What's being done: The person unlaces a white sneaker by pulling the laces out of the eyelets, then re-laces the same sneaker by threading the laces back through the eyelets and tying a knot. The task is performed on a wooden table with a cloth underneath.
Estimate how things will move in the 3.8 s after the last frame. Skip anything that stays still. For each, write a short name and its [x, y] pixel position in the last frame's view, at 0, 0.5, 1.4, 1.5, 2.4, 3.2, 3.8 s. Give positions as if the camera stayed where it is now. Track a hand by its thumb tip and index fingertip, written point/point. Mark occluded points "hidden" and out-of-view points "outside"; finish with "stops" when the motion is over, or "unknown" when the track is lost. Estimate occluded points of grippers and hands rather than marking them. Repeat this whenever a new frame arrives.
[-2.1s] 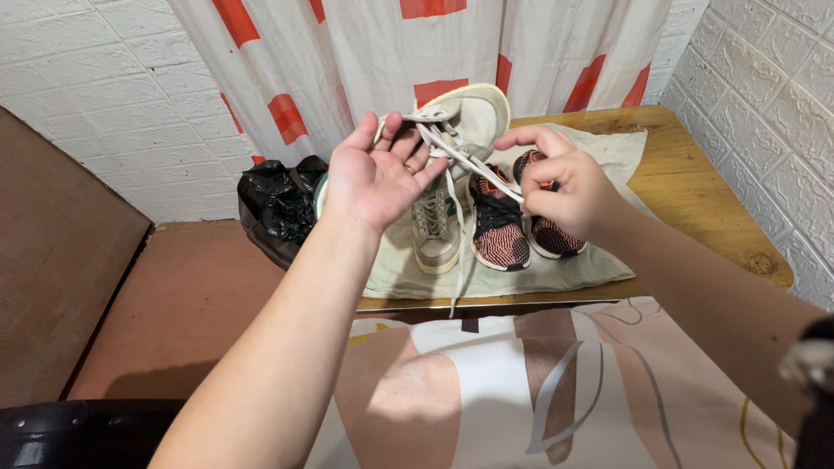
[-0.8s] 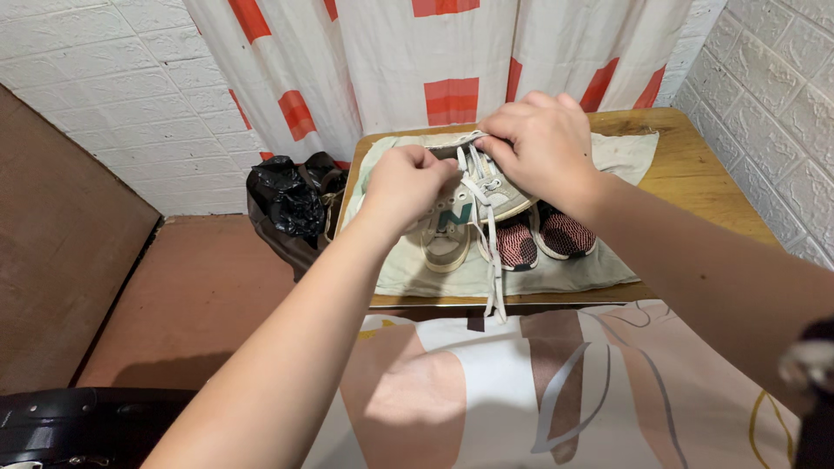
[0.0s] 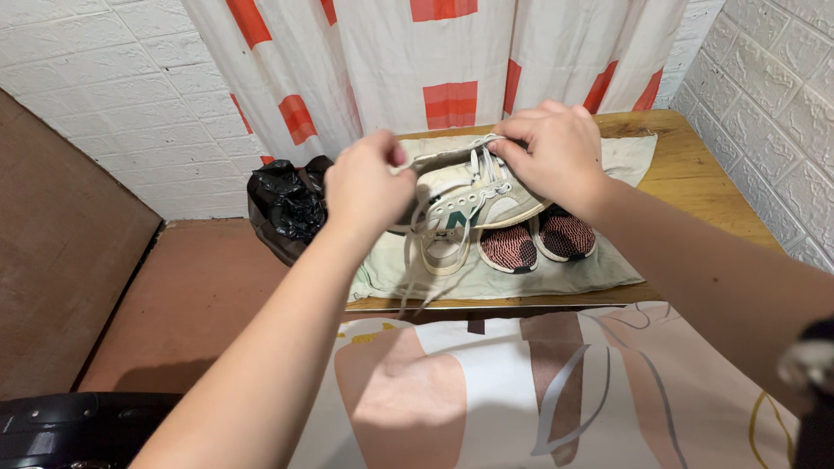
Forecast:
white sneaker with green logo: [456, 193] [458, 185] [466, 161] [460, 166] [476, 180] stops
white shoelace: [420, 202] [458, 213] [469, 193] [468, 198] [468, 215] [475, 207] [490, 179]
left hand: [405, 170]/[396, 163] [451, 191]/[451, 175] [430, 165]/[450, 216] [439, 171]/[448, 205] [451, 191]/[449, 205] [441, 186]/[434, 203] [436, 191]/[430, 207]
right hand: [495, 144]/[499, 141] [503, 148]/[504, 146] [510, 138]/[514, 134] [507, 145]/[513, 141] [502, 199]/[487, 197] [501, 189]/[475, 183] [514, 147]/[510, 145]

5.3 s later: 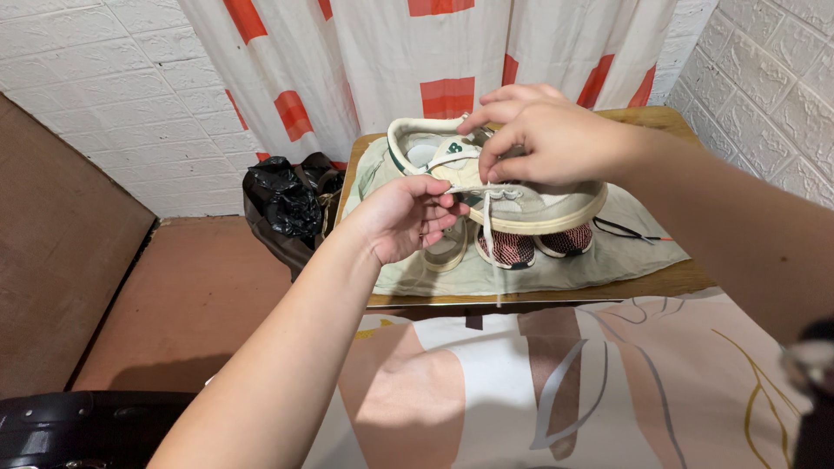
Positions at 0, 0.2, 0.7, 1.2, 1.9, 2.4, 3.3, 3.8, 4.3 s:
white sneaker with green logo: [489, 177] [485, 179] [486, 189] [482, 186] [474, 178] [450, 163] [437, 151] [442, 153] [434, 148]
white shoelace: [489, 195] [499, 147] [536, 111] [492, 196] [475, 174] [469, 171] [445, 145] [452, 150] [455, 154]
left hand: [444, 183]/[440, 200] [440, 189]/[436, 204] [436, 196]/[432, 211] [436, 194]/[433, 209] [438, 186]/[437, 204] [431, 181]/[429, 195] [426, 179]/[431, 186] [433, 182]/[438, 188] [417, 177]/[425, 190]
right hand: [497, 176]/[491, 179] [526, 93]/[529, 93] [596, 48]/[593, 49] [507, 197]/[485, 199] [497, 192]/[495, 188] [498, 163]/[487, 160] [464, 174]/[469, 169] [468, 163]/[485, 167] [484, 186]/[482, 193]

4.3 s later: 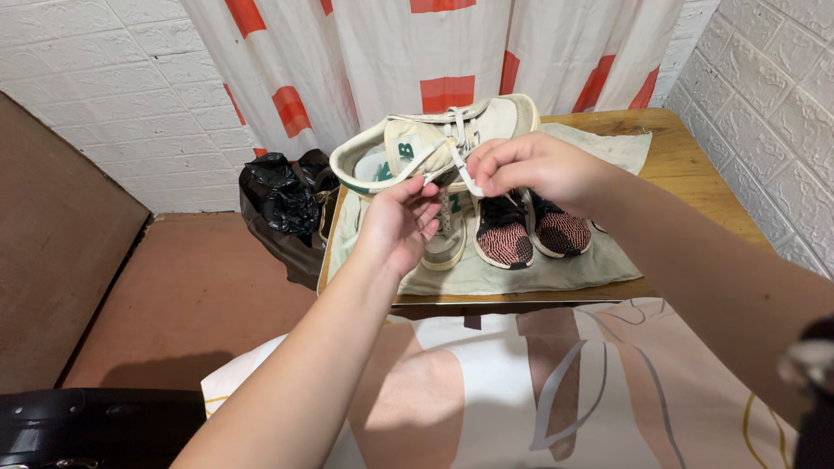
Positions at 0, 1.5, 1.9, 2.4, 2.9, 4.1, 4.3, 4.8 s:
white sneaker with green logo: [437, 147] [417, 145] [422, 138] [397, 137] [414, 143] [421, 143] [423, 144] [411, 144]
white shoelace: [459, 154] [443, 168] [453, 142] [453, 177] [462, 195] [466, 186] [468, 174] [462, 157]
left hand: [419, 176]/[427, 189] [423, 174]/[427, 174] [412, 169]/[418, 173] [393, 165]/[398, 168] [420, 174]/[425, 172] [426, 174]/[428, 175] [426, 177]/[427, 179] [415, 175]/[420, 174]
right hand: [487, 187]/[485, 194] [441, 153]/[460, 152] [460, 171]/[461, 166] [510, 263]/[514, 266] [442, 145]/[464, 146] [468, 139]/[452, 121] [477, 136]/[463, 130] [470, 170]/[488, 181]

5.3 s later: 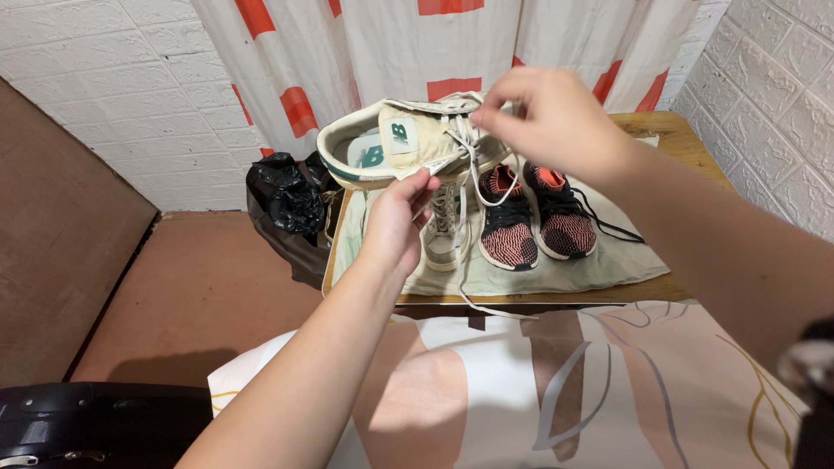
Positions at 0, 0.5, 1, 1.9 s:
white sneaker with green logo: [417, 141] [439, 145] [452, 149] [460, 155]
white shoelace: [480, 163] [491, 173] [497, 171] [499, 164]
left hand: [421, 174]/[425, 173] [433, 183]/[440, 183] [438, 186]/[442, 188] [439, 190]/[443, 193]
right hand: [477, 121]/[485, 118] [483, 128]/[486, 124] [505, 112]/[510, 115] [506, 132]/[492, 123]

